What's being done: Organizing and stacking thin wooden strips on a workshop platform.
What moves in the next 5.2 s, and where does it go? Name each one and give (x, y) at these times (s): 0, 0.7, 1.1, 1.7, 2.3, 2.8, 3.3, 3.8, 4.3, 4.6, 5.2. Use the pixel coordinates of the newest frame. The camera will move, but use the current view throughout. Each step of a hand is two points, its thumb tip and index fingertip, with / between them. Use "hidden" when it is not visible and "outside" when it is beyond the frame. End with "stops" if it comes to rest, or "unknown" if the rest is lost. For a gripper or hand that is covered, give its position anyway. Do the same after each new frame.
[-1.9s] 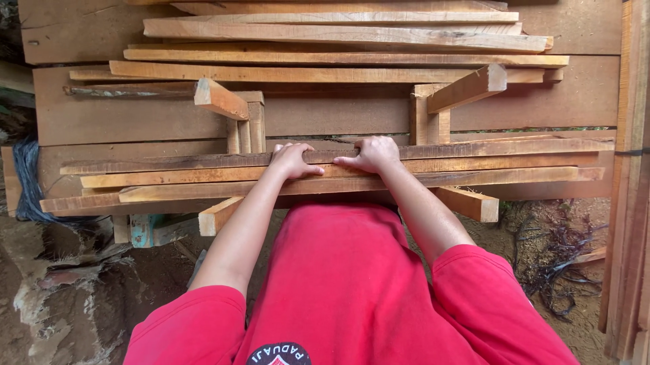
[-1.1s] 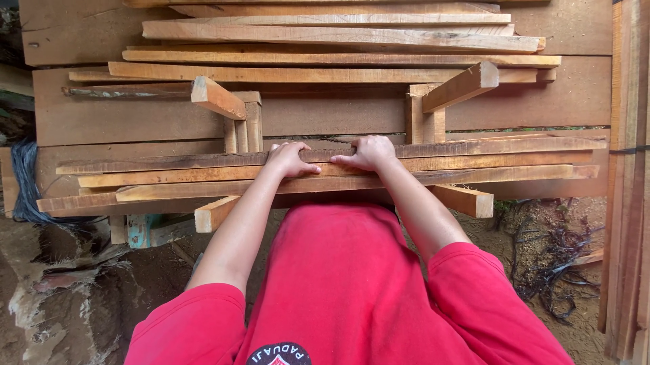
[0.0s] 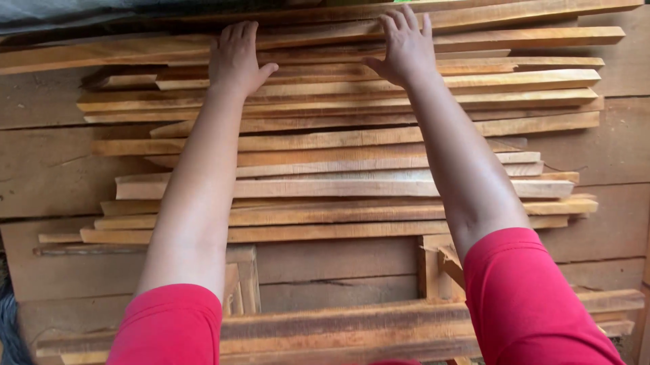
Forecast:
long wooden strip with greenish bark patch: (325, 12) (325, 12) (325, 12) (325, 5) (355, 141) outside (383, 293) (368, 268) (356, 287) (358, 304) (363, 335)
pair of long orange-brown wooden strips: (323, 35) (320, 71) (347, 158) stops
left hand: (274, 66)/(252, 24) (268, 93)/(258, 64) (285, 130)/(273, 117) (263, 19)/outside (280, 149)/(260, 123) outside/(288, 363) (309, 272)/(304, 248) (318, 253)/(308, 232) (320, 262)/(307, 250) (317, 277)/(310, 257) (334, 306)/(322, 288)
right hand: (364, 61)/(384, 15) (379, 80)/(393, 55) (398, 115)/(395, 100) (380, 15)/outside (440, 132)/(463, 113) outside/(516, 348) (434, 271)/(438, 248) (405, 250)/(416, 225) (380, 270)/(395, 252) (382, 287)/(394, 268) (382, 305)/(392, 294)

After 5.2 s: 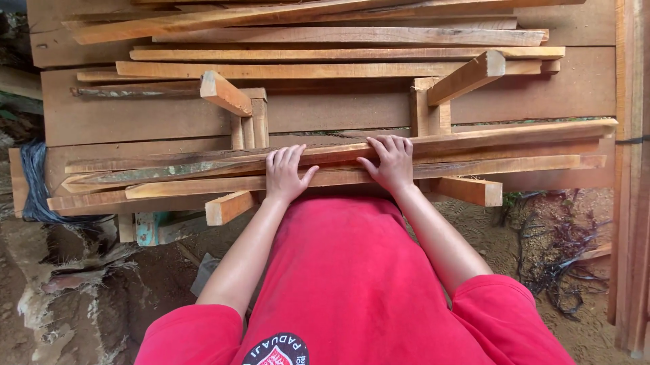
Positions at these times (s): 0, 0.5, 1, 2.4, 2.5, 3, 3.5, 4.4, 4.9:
left hand: (316, 168)/(305, 146) (310, 173)/(308, 155) (323, 185)/(311, 157) (328, 178)/(316, 141) (331, 182)/(315, 138) (321, 189)/(317, 141) (324, 188)/(320, 140) (322, 155)/(317, 141) (319, 161)/(319, 144)
right hand: (360, 160)/(367, 139) (362, 167)/(368, 154) (351, 168)/(357, 154) (345, 168)/(349, 151) (346, 166)/(349, 150) (350, 140)/(357, 130) (351, 145)/(357, 132) (361, 151)/(364, 135) (363, 155)/(368, 139)

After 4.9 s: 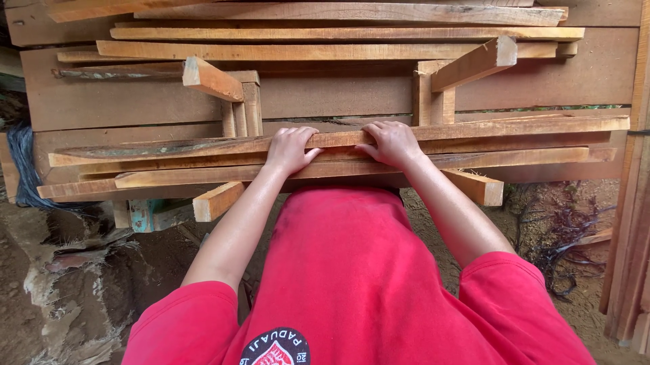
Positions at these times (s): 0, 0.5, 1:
right hand: (361, 146)/(366, 130) (343, 141)/(364, 135) (349, 147)/(354, 125)

